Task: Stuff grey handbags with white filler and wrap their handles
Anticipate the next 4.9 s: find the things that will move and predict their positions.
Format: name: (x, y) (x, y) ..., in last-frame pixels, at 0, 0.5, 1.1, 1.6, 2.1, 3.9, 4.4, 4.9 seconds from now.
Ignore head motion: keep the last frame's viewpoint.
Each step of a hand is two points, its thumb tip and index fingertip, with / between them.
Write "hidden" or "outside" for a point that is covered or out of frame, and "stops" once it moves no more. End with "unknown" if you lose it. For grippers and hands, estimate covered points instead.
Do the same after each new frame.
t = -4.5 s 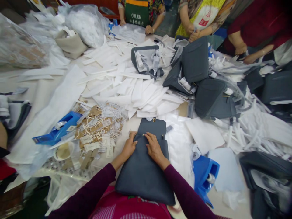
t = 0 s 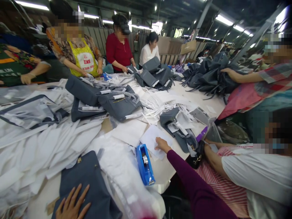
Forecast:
translucent white tissue sheet: (154, 140) (154, 140) (153, 142) (69, 202) (58, 218) (69, 212) (70, 213) outside
left hand: (86, 204)/(88, 189) (86, 204)/(87, 189) (87, 204)/(87, 189) (82, 214)/(82, 202) (39, 215)/(52, 206) unknown
right hand: (155, 147)/(156, 142) (156, 144)/(157, 142) (152, 133)/(156, 135) (78, 206)/(75, 210) outside (75, 192)/(85, 180) (76, 193)/(83, 184) (76, 191)/(80, 186)

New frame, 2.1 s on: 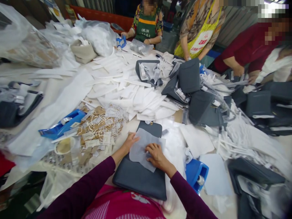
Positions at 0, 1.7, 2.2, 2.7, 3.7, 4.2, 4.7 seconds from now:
right hand: (147, 159)/(145, 153) (151, 141)/(156, 139) (150, 142)/(154, 140) (152, 142)/(154, 141) (159, 143)/(155, 143) (165, 136)/(161, 135) (150, 118)/(162, 109)

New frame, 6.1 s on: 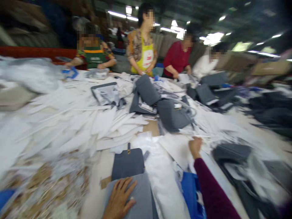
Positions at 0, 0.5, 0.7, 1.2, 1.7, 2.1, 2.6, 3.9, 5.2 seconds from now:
grey handbag with clasp flap: (129, 192) (129, 192) (129, 192) (129, 192) (129, 192) (129, 192) outside outside outside
narrow white foam strip: hidden hidden hidden (122, 170) (124, 178) hidden hidden hidden hidden
left hand: (135, 201)/(139, 184) (136, 210)/(136, 188) (135, 209)/(135, 188) (136, 206)/(136, 185) (136, 205)/(129, 181) (137, 205)/(128, 179) (137, 206)/(129, 181) outside/(114, 193) outside/(112, 194)

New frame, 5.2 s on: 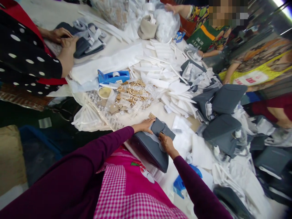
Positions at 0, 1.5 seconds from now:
grey handbag with clasp flap: (152, 145) (162, 142)
left hand: (153, 135)/(156, 120) (159, 137)/(164, 136)
right hand: (160, 138)/(159, 138) (166, 155)/(164, 155)

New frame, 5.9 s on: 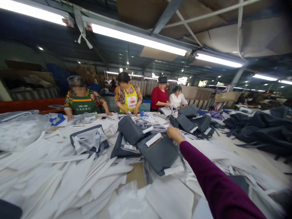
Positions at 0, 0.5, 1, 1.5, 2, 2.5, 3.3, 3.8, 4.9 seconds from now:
grey handbag with gold zipper: (159, 152) (162, 169) hidden hidden hidden hidden hidden outside outside
right hand: (169, 131)/(169, 131) (168, 120)/(173, 122) outside outside outside outside outside outside outside

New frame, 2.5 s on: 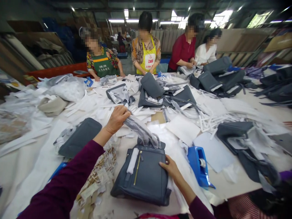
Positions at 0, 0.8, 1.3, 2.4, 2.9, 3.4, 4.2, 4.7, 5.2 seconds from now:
grey handbag with gold zipper: (142, 173) (133, 165) (134, 166) (145, 179) (145, 182) (146, 179) (143, 175) (141, 172) (141, 172)
left hand: (128, 115)/(130, 117) (121, 110)/(125, 108) (112, 145)/(111, 134) (129, 185)/(125, 174) (130, 185)/(127, 174) (128, 187)/(125, 171) (123, 178)/(119, 163) (143, 169)/(140, 160) (142, 169)/(140, 159)
right hand: (160, 161)/(163, 153) (130, 127)/(130, 126) (155, 137)/(154, 137) (170, 165)/(167, 165) (160, 164)/(157, 165) unknown

